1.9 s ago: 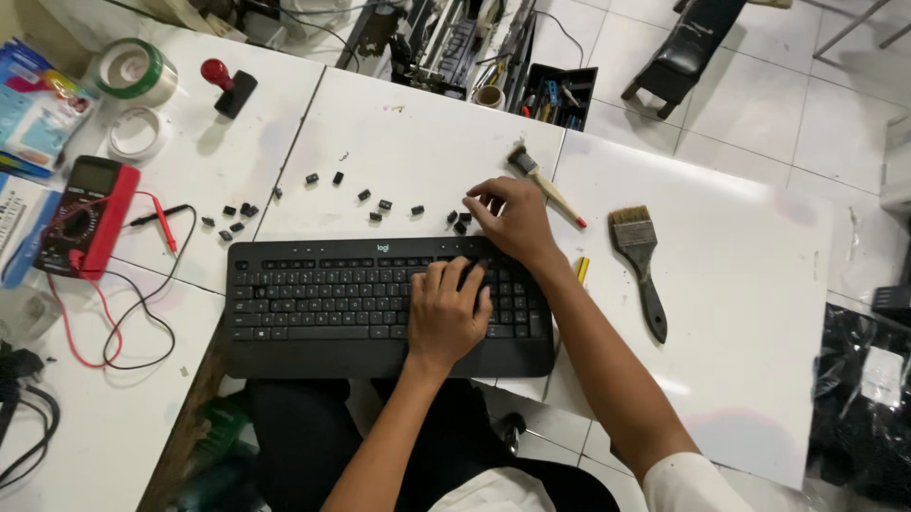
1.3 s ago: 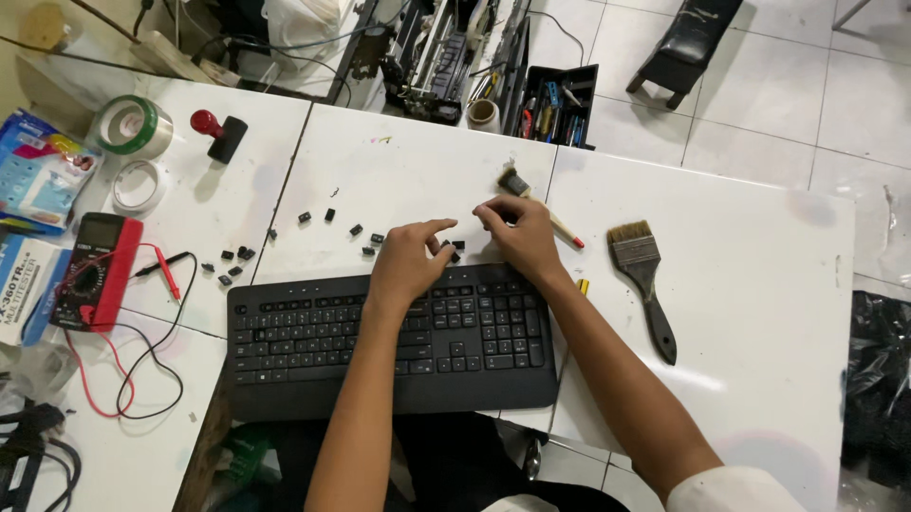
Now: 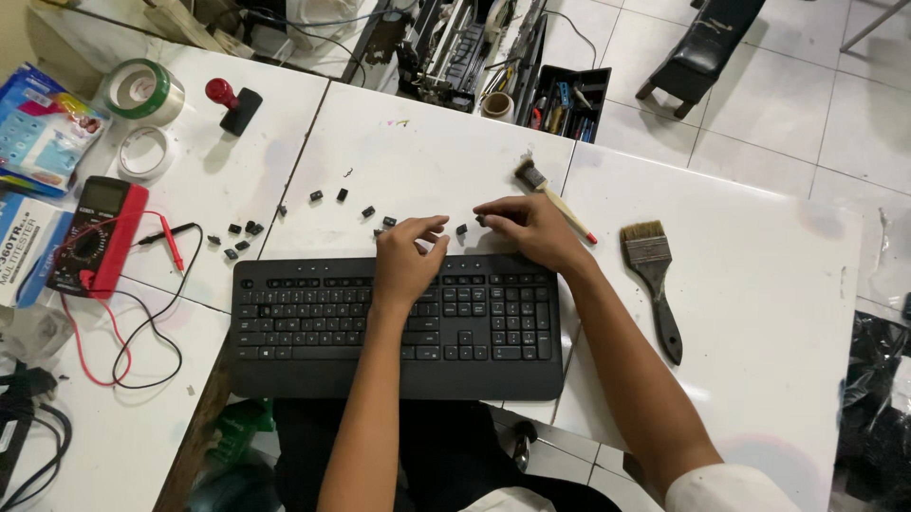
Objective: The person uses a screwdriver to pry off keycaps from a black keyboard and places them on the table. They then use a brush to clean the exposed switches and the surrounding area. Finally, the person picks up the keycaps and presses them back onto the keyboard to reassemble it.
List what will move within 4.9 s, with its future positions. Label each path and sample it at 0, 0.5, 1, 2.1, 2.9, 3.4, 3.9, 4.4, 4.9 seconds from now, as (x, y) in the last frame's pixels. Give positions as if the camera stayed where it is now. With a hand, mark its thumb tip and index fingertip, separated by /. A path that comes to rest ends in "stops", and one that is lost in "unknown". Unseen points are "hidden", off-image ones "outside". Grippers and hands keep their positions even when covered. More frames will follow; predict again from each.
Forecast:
small black keycap: (481, 220) (479, 231) (472, 233) (480, 221) (448, 278) stops
left hand: (445, 238)/(449, 218) (478, 243)/(478, 224) (475, 237)/(474, 207) (478, 227)/(479, 217) (444, 282)/(449, 272) stops
right hand: (485, 220)/(473, 208) (482, 232)/(479, 222) (473, 237)/(472, 221) (482, 218)/(483, 218) (490, 204)/(483, 202) stops

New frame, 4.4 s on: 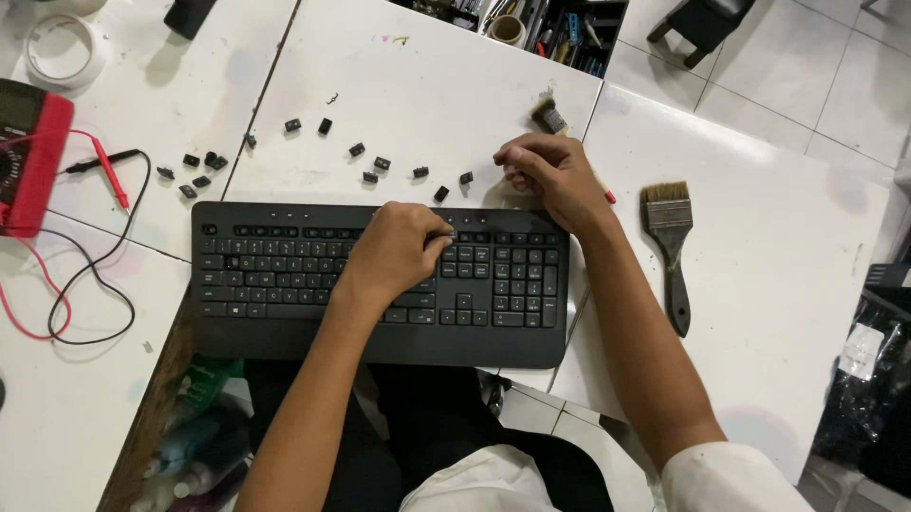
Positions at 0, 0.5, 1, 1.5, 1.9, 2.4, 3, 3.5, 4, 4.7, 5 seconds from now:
small black keycap: (465, 178) (465, 178) (465, 178) (465, 178) (467, 180) (468, 190) (463, 235) hidden hidden hidden hidden
left hand: (444, 240)/(449, 233) (442, 235)/(446, 231) (438, 239)/(429, 214) (437, 234)/(439, 218) (426, 197)/(426, 183) (462, 198)/(463, 184) (451, 238)/(460, 229) (451, 225)/(449, 220) (441, 223)/(453, 228) (455, 236)/(446, 242) (453, 236)/(445, 241)
right hand: (510, 150)/(498, 155) (509, 151)/(498, 159) (503, 151)/(493, 158) (479, 169)/(481, 155) (477, 187)/(467, 174) (475, 197)/(468, 181) (494, 164)/(490, 130) (497, 160)/(488, 129) (492, 164)/(487, 134) stops

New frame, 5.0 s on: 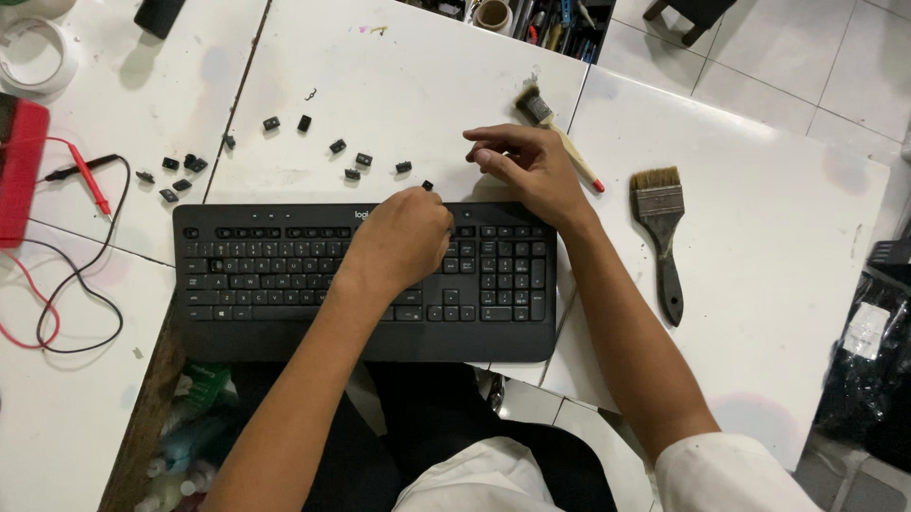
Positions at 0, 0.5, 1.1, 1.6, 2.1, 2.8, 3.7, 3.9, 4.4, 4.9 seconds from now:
left hand: (438, 231)/(430, 236) (434, 227)/(432, 239) (446, 230)/(433, 247) (441, 232)/(447, 229) (444, 236)/(451, 226) (443, 236)/(451, 228) (445, 236)/(450, 224) (448, 236)/(452, 224) (446, 234)/(453, 229) (440, 226)/(443, 217)

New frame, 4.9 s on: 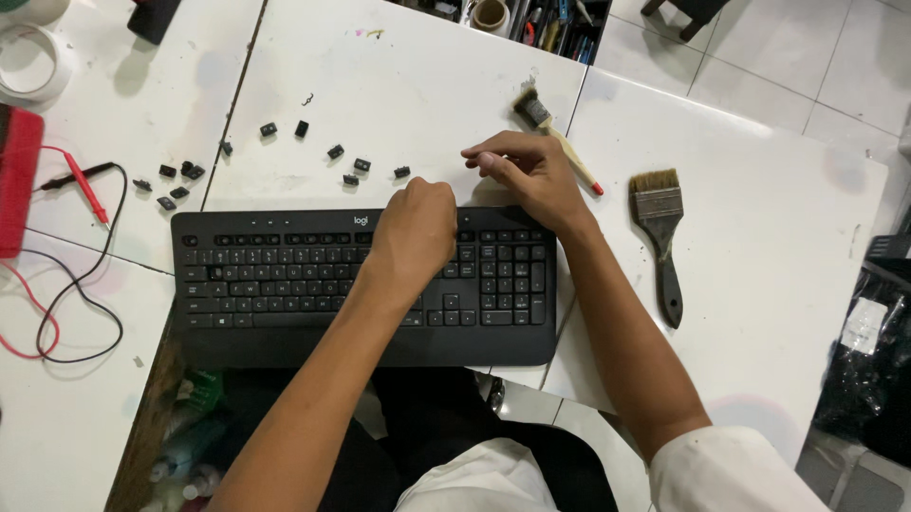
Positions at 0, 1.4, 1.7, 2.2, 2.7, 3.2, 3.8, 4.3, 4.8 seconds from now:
small black keycap: hidden hidden (454, 179) (458, 189) (468, 169) (472, 171) (468, 176) (463, 235) (464, 233)
left hand: (439, 230)/(442, 221) (419, 190)/(419, 185) (457, 180)/(453, 178) (462, 182)/(446, 160) (468, 164)/(467, 151) (468, 190)/(472, 159) (466, 184)/(470, 168) (456, 239)/(459, 230) (453, 237)/(458, 227)
right hand: (475, 152)/(462, 148) (486, 143)/(475, 139) (465, 176)/(459, 154) (464, 198)/(462, 175) (469, 179)/(471, 178) (473, 185)/(473, 162) (468, 182)/(466, 169) (505, 138)/(483, 136) (508, 136)/(484, 135)

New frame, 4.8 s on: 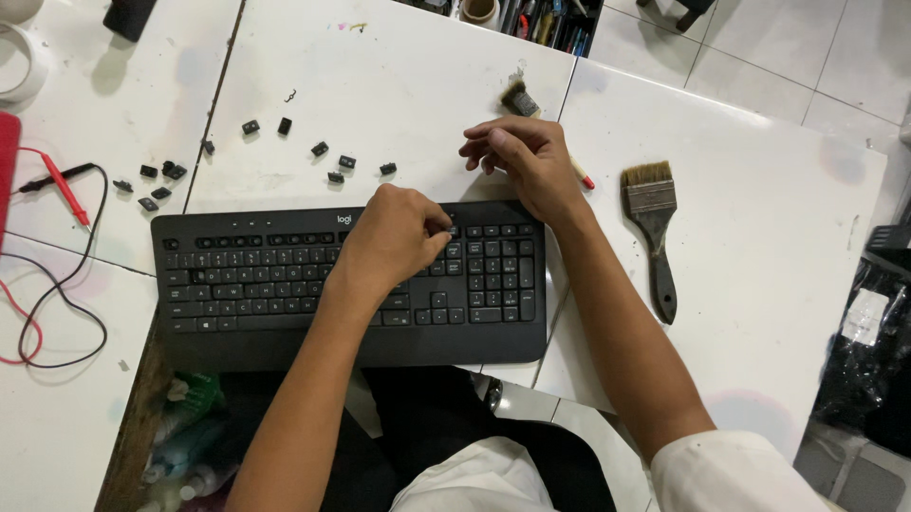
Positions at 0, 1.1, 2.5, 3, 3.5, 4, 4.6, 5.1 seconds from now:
small black keycap: (387, 168) (387, 168) (387, 168) (387, 168) (387, 168) (395, 168) (391, 177) (393, 232)
left hand: (440, 235)/(445, 225) (442, 233)/(448, 226) (441, 220)/(431, 216) (433, 255)/(429, 221) (458, 261)/(447, 229) (385, 182)/(386, 181) (386, 184)/(381, 189) (388, 241)/(392, 233)
right hand: (491, 130)/(468, 130) (493, 128)/(467, 130) (459, 235)/(452, 204) (493, 145)/(483, 141) stops

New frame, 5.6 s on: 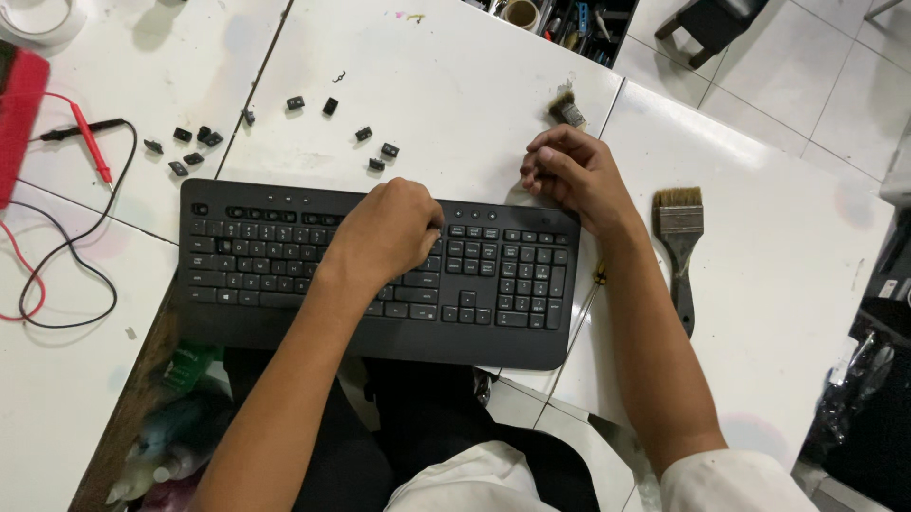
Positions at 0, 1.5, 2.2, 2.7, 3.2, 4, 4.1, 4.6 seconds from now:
small black keycap: (376, 165) (376, 165) (376, 166) (380, 164) (381, 164) (417, 226) stops
left hand: (432, 232)/(430, 228) (367, 169)/(370, 154) (363, 170)/(369, 153) (369, 161)/(372, 152) (381, 168)/(377, 157) (405, 232)/(408, 223) stops

